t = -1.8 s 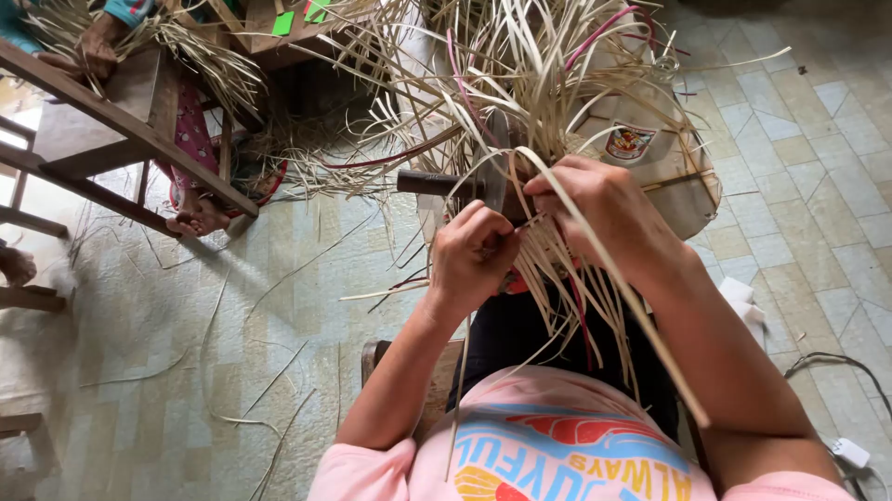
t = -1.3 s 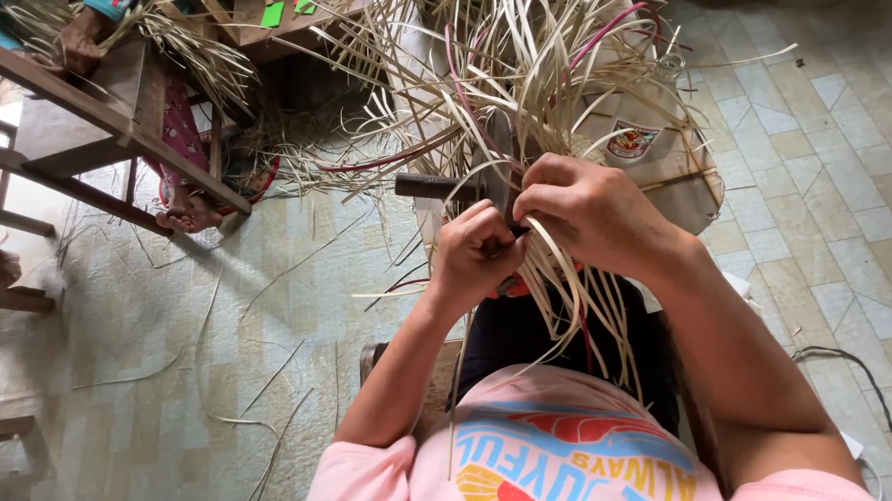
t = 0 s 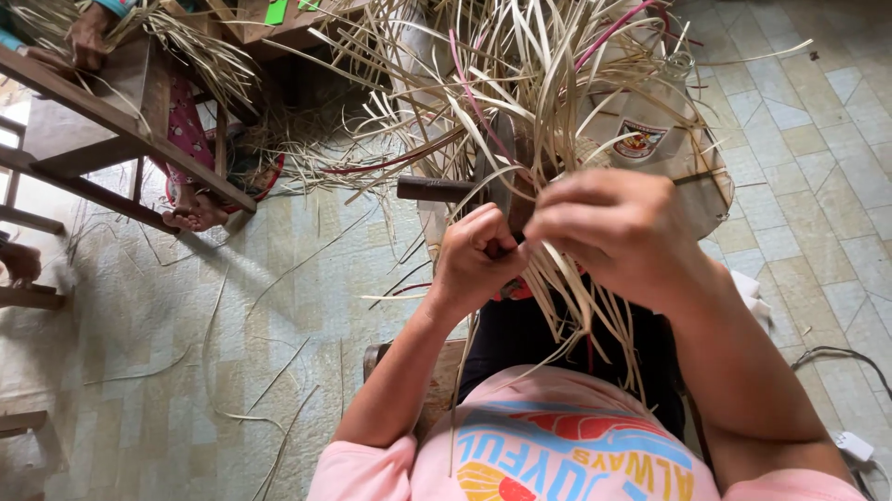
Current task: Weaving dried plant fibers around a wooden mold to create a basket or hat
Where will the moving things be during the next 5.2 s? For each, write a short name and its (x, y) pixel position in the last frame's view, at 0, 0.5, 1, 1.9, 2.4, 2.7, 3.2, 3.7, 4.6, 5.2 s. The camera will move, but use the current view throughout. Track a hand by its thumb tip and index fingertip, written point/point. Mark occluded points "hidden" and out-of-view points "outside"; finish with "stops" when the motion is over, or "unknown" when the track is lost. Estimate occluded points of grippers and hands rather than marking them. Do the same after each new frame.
partly woven straw basket on a wooden mold: (530, 195) (553, 202) (552, 198) (542, 196) (540, 197) (557, 197) (556, 199) stops
left hand: (529, 244)/(509, 248) (536, 236)/(508, 247) (538, 234)/(508, 248) (537, 239)/(508, 250) (537, 236)/(506, 248) (544, 238)/(504, 249) (547, 233)/(505, 249) stops
right hand: (536, 226)/(535, 236) (601, 303)/(597, 296) (550, 243)/(550, 255) (544, 219)/(544, 200) (547, 217)/(547, 200) (581, 286)/(587, 275) (575, 240)/(577, 238) (573, 228)/(580, 216) (569, 249)/(569, 256) (556, 217)/(541, 204)

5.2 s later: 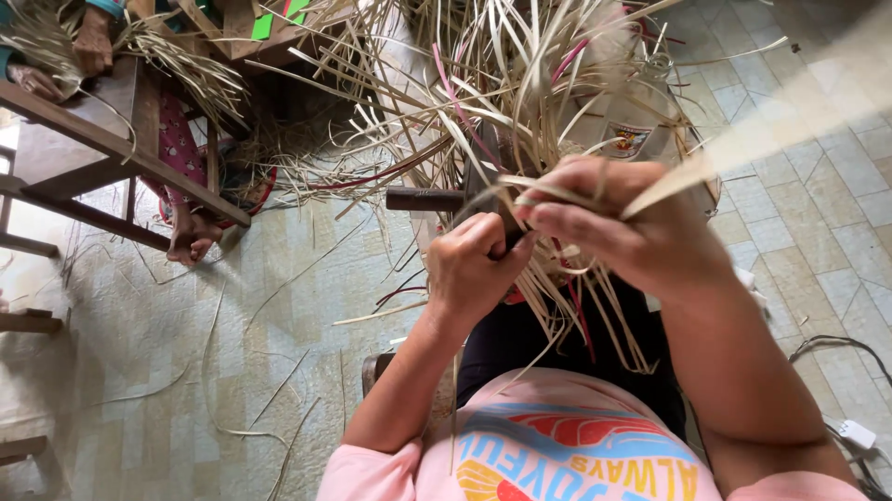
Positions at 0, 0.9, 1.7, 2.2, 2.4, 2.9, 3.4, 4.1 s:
left hand: (530, 234)/(487, 258) (534, 235)/(493, 255) (532, 232)/(488, 254) (544, 228)/(498, 250) (538, 234)/(497, 192) (547, 228)/(508, 145) (552, 229)/(536, 155) (537, 230)/(524, 140)
right hand: (538, 222)/(523, 210) (532, 208)/(532, 197) (553, 213)/(565, 198) (599, 241)/(595, 232) (566, 260)/(564, 249) (533, 202)/(534, 211) (549, 209)/(552, 204) (528, 198)/(534, 204)

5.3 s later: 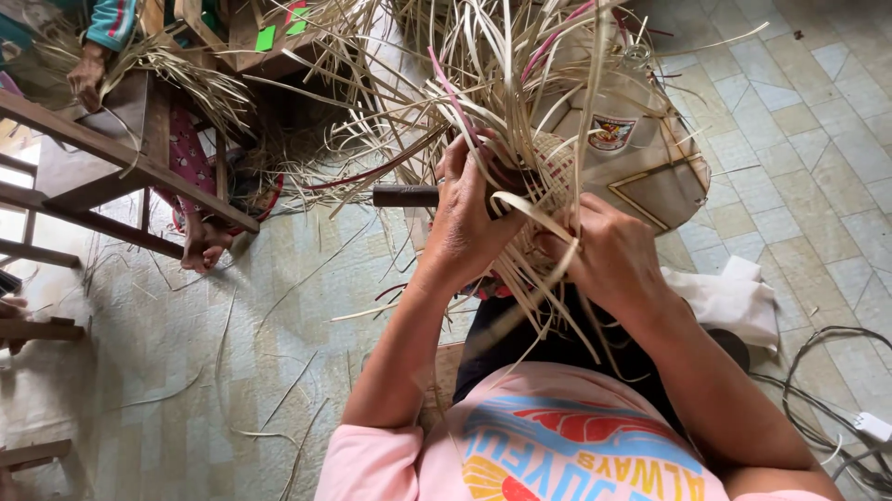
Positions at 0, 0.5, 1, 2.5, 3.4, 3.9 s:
right hand: (542, 231)/(560, 228) (546, 197)/(545, 192) (551, 202)/(553, 191) (555, 227)/(565, 216) (549, 195)/(565, 189) (545, 185)/(559, 172)

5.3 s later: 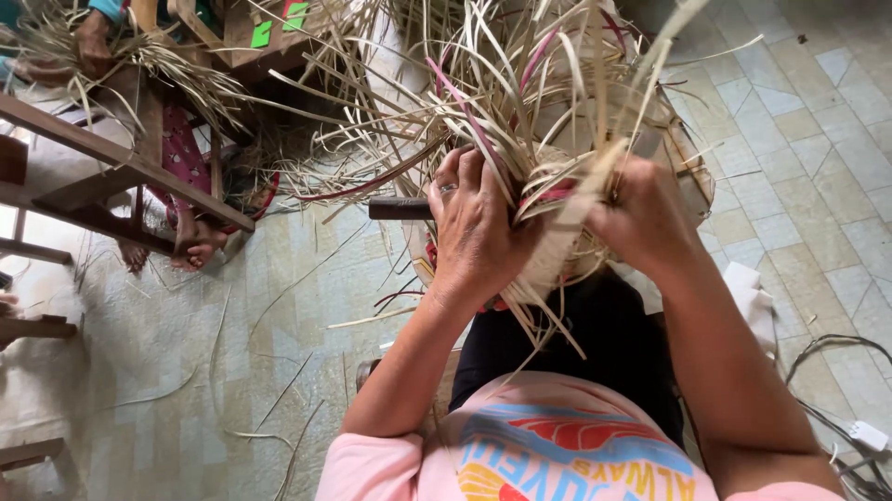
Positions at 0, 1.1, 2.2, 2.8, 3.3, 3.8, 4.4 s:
left hand: (548, 220)/(510, 185) (546, 222)/(511, 145) (531, 232)/(520, 166) (544, 228)/(517, 167) (559, 211)/(521, 165) (547, 209)/(519, 167) (548, 213)/(521, 166)
right hand: (576, 202)/(588, 205) (538, 206)/(552, 190) (580, 269)/(589, 249) (582, 221)/(585, 225) (555, 182)/(549, 187) (567, 200)/(570, 184) (572, 197)/(582, 184)

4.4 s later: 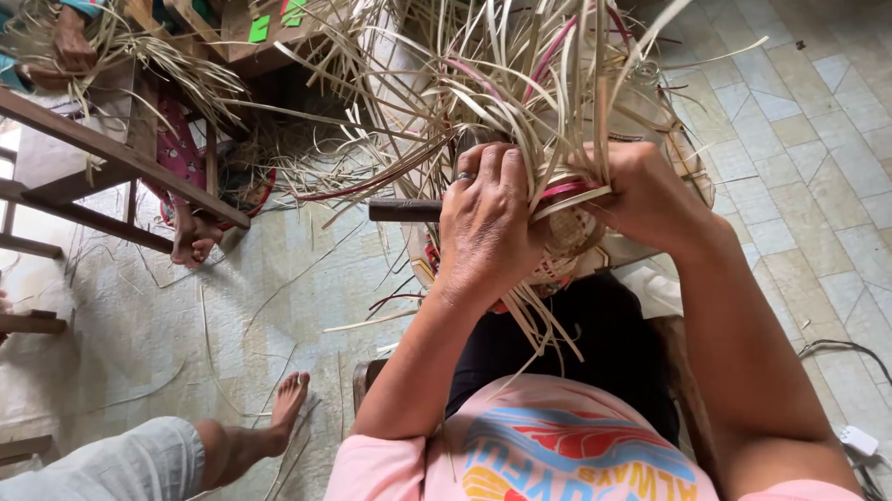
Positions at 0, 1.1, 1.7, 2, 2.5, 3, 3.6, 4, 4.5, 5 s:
left hand: (548, 221)/(521, 174) (528, 200)/(555, 118) (516, 99)/(485, 19) (343, 89)/(284, 70) (492, 276)/(491, 275) (402, 285)/(400, 286) (458, 287)/(454, 275) (458, 284)/(457, 283) (414, 287)/(412, 248) (499, 237)/(481, 206)
right hand: (572, 205)/(582, 192) (573, 301)/(556, 250) (578, 282)/(604, 243) (654, 286)/(666, 341) (520, 259)/(508, 260) (494, 260)/(498, 258) (486, 263)/(478, 254) (455, 265)/(451, 246) (550, 261)/(545, 247) (571, 214)/(561, 202)

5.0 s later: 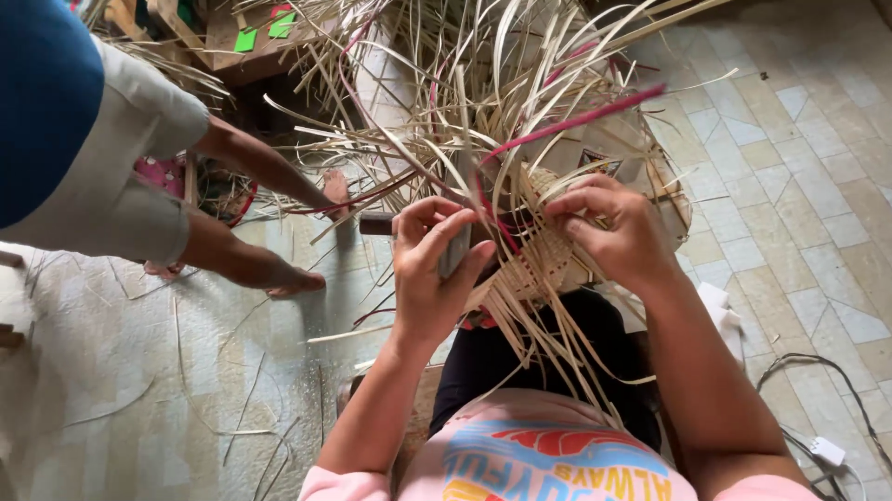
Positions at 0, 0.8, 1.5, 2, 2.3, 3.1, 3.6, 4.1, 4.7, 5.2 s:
partly woven straw basket on a wooden mold: (519, 237) (519, 228) (515, 224) (520, 234) (519, 220) (509, 216) (512, 219) (511, 214) (499, 226) (509, 220)
left hand: (493, 247)/(475, 216) (530, 256)/(523, 251) (562, 283)/(580, 268) (571, 280)/(588, 258) (550, 263)/(542, 231) (451, 215)/(455, 229) (534, 249)/(551, 255) (523, 225)/(535, 230) (167, 210)/(163, 166) (510, 257)/(489, 266)
right hand: (561, 225)/(552, 213) (540, 215)/(541, 222) (532, 217)/(546, 214) (432, 416)/(421, 407) (514, 306)/(505, 286) (553, 226)/(546, 225) (546, 225)/(546, 217) (549, 218)/(553, 214) (551, 235)/(544, 220) (534, 237)/(536, 222)

